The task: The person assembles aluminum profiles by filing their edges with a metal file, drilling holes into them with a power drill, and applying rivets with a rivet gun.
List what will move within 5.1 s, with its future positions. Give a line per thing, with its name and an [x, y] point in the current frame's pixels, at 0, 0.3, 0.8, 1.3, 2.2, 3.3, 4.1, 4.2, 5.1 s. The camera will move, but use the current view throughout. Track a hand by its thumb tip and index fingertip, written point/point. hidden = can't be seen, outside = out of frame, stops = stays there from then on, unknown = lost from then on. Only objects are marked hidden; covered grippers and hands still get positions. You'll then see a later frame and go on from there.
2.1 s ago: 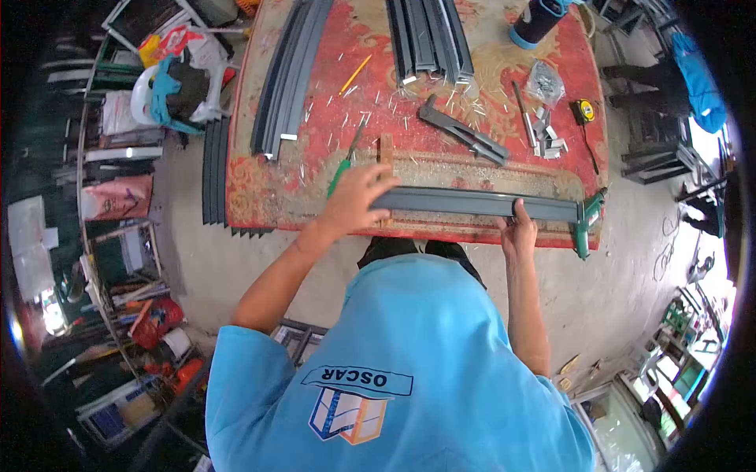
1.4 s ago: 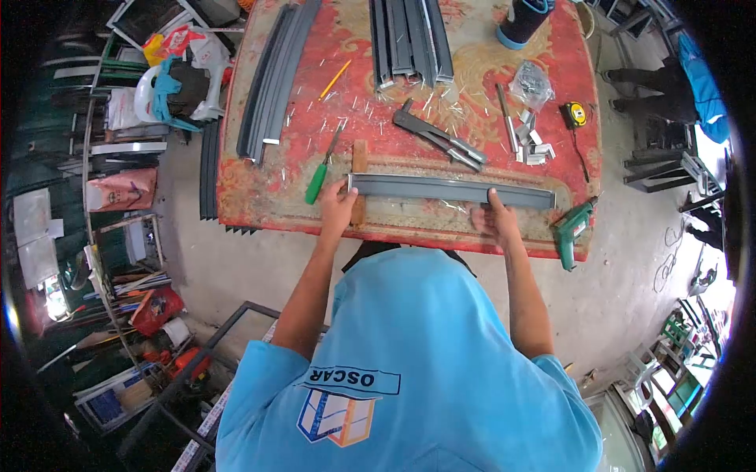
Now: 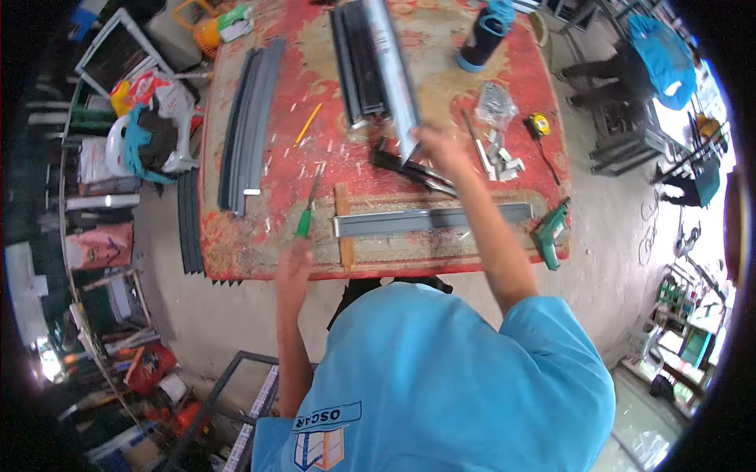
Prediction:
gray aluminum profile with white film: [391, 71] [341, 213] [249, 292] [226, 320] [212, 341] [233, 317] [219, 336] [222, 321] [235, 318]
flat metal file: [476, 142] [476, 142] [474, 130] [361, 286] [306, 383] [323, 377] [392, 362] [386, 374] [357, 390]
left hand: [311, 259]/[301, 242] [286, 217]/[250, 194] [246, 276]/[246, 271] [190, 332]/[208, 307] [182, 353]/[195, 330] [194, 324]/[217, 304] [186, 346]/[204, 324] [191, 329]/[206, 306] [197, 326]/[225, 307]
right hand: [413, 134]/[414, 131] [397, 250]/[376, 249] [478, 150]/[482, 147] [387, 307]/[382, 287] [319, 389]/[309, 371] [341, 381]/[331, 369] [412, 374]/[407, 352] [398, 385]/[390, 361] [381, 397]/[368, 379]

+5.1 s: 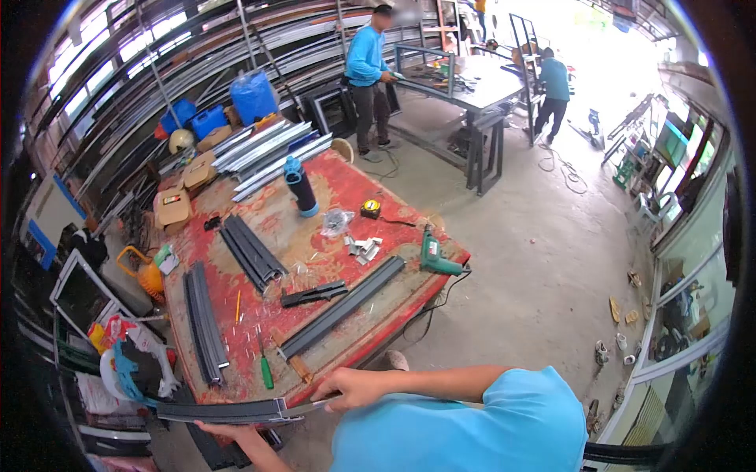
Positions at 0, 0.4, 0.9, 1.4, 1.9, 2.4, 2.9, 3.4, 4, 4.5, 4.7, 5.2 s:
gray aluminum profile with white film: [222, 412] [221, 411] [214, 414] [222, 419] [216, 414] [224, 411] [215, 427] [226, 435] [228, 446] [225, 419] [263, 427] [213, 423]
flat metal file: [305, 407] [298, 402] [284, 398] [288, 384] [289, 411] [289, 400] [250, 417] [261, 372] [279, 399] [273, 408] [258, 429] [263, 397]
left hand: [195, 419]/[212, 402] [193, 413]/[208, 396] [183, 421]/[200, 402] [194, 431]/[202, 409] [188, 425]/[202, 404] [193, 421]/[207, 401] [194, 438]/[199, 417] [199, 444]/[207, 424] [210, 450]/[212, 434] [231, 434]/[246, 440] [274, 439]/[267, 438] [225, 459]/[217, 452]
right hand: [331, 410]/[315, 401] [320, 398]/[311, 388] [306, 401]/[299, 394] [310, 391]/[300, 382] [302, 412]/[294, 403] [303, 405]/[294, 397] [296, 417]/[265, 407] [287, 380]/[268, 369] [300, 403]/[282, 390] [293, 408]/[273, 400] [279, 408]/[250, 408] [276, 406]/[262, 398]

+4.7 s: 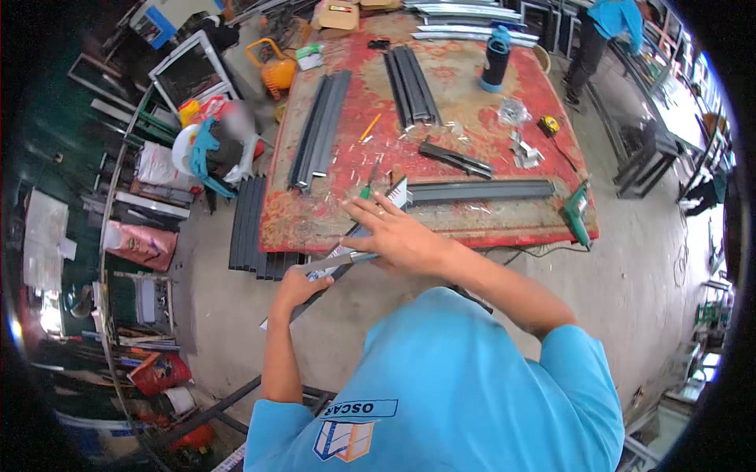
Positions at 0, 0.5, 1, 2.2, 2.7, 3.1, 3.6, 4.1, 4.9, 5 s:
gray aluminum profile with white film: [335, 260] [280, 228] [274, 247] [282, 229] [281, 226] [291, 230] [285, 231] [269, 233] [290, 235] [295, 234]
flat metal file: [337, 261] [358, 228] [379, 233] [385, 248] [389, 257] [379, 260] [370, 269] [372, 271] [382, 258] [382, 250]
left hand: [332, 278]/[323, 271] [262, 272]/[257, 260] [247, 239]/[274, 229] [262, 218]/[293, 216] [255, 214]/[288, 203] [263, 216]/[298, 210] [258, 219]/[290, 215] [244, 224]/[272, 215] [263, 225]/[293, 223] [270, 225]/[301, 222]
right hand: [377, 250]/[346, 233] [367, 245]/[356, 228] [399, 255]/[392, 232] [403, 260]/[394, 241] [410, 270]/[402, 251] [391, 274]/[385, 254] [385, 282]/[380, 262] [405, 285]/[391, 263] [399, 265]/[391, 250] [396, 259]/[389, 243]

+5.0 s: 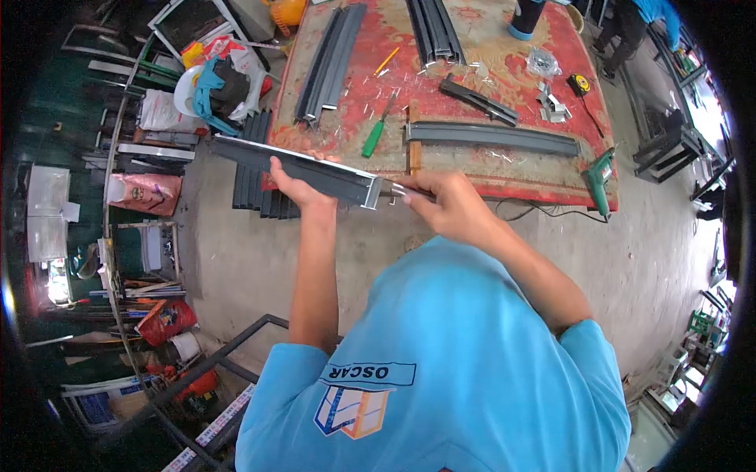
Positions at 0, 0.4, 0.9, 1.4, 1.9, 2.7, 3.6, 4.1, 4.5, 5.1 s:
gray aluminum profile with white film: [299, 170] [276, 177] [276, 193] [265, 199] [241, 189] [320, 157] [292, 155] [284, 161] [295, 163] [300, 150]
flat metal file: [397, 191] [399, 200] [351, 201] [333, 206] [364, 206] [351, 171] [353, 160] [361, 166] [403, 168] [435, 169]
left hand: [270, 160]/[305, 157] [250, 173]/[275, 155] [255, 191]/[268, 180] [243, 193]/[264, 170] [223, 184]/[251, 166] [282, 144]/[307, 130] [288, 142]/[311, 128] [280, 138]/[299, 124] [312, 128]/[329, 119] [305, 131]/[317, 121]
right hand: [412, 202]/[405, 183] [437, 207]/[425, 189] [395, 232]/[372, 202] [374, 221]/[354, 202] [392, 228]/[368, 198] [395, 204]/[374, 173] [395, 199]/[372, 171] [405, 202]/[381, 174] [411, 197]/[427, 195] [426, 196]/[430, 200]

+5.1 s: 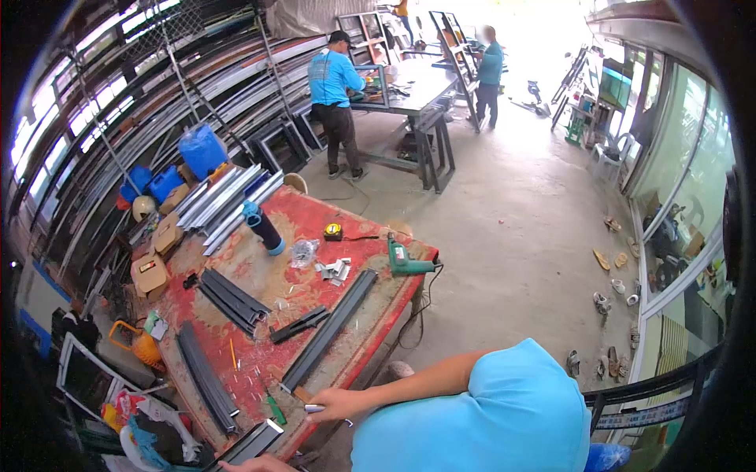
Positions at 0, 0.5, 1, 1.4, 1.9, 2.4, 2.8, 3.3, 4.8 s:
gray aluminum profile with white film: [242, 451] [221, 459] [197, 445] [197, 454] [199, 425] [202, 437] [201, 458] [195, 470] [232, 466]
flat metal file: [298, 402] [296, 398] [299, 392] [300, 378] [316, 375] [298, 396] [276, 430] [254, 455] [348, 392]
left hand: [232, 438]/[232, 428] [216, 450]/[214, 440] [201, 436]/[200, 424] [188, 453]/[191, 437] [182, 424]/[196, 412] [184, 438]/[188, 424] [188, 459]/[189, 447] outside/[187, 454] [265, 450]/[254, 451]
right hand: [308, 419]/[318, 416] [309, 412]/[320, 407] [312, 404]/[326, 400] [311, 391]/[326, 392] [324, 383]/[320, 372] [324, 403]/[305, 384] [303, 429]/[282, 421] [284, 453]/[262, 448] [359, 395]/[353, 386]

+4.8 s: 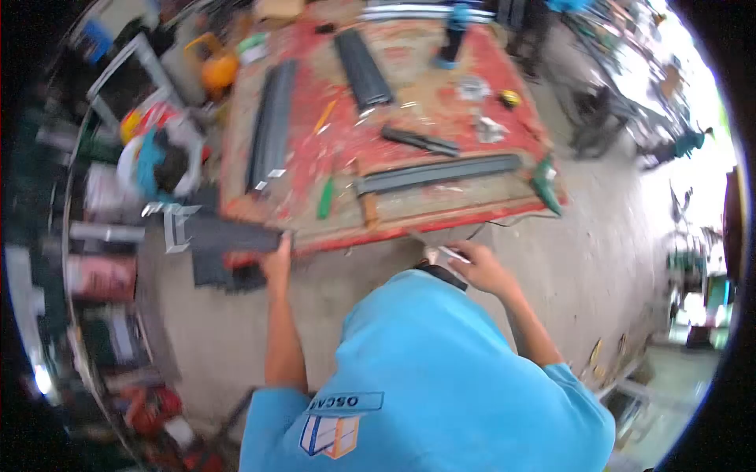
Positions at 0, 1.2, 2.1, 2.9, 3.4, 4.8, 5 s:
gray aluminum profile with white film: [232, 232] [285, 101] [292, 124] [305, 142] [315, 146] [348, 116] [383, 117]
flat metal file: [439, 248] [416, 112] [416, 114] [416, 114] [416, 114] [416, 114] hidden
left hand: [285, 235]/[269, 228] [353, 137]/[329, 119] [360, 163]/[351, 153] [364, 181]/[352, 172] [367, 192]/[357, 177] [364, 195]/[361, 177] [361, 192]/[356, 172]
right hand: [449, 260]/[447, 245] [431, 122]/[429, 108] [410, 185]/[404, 162] [410, 185]/[404, 163] [410, 184]/[403, 161] [362, 182]/[356, 152] [362, 183]/[360, 160]

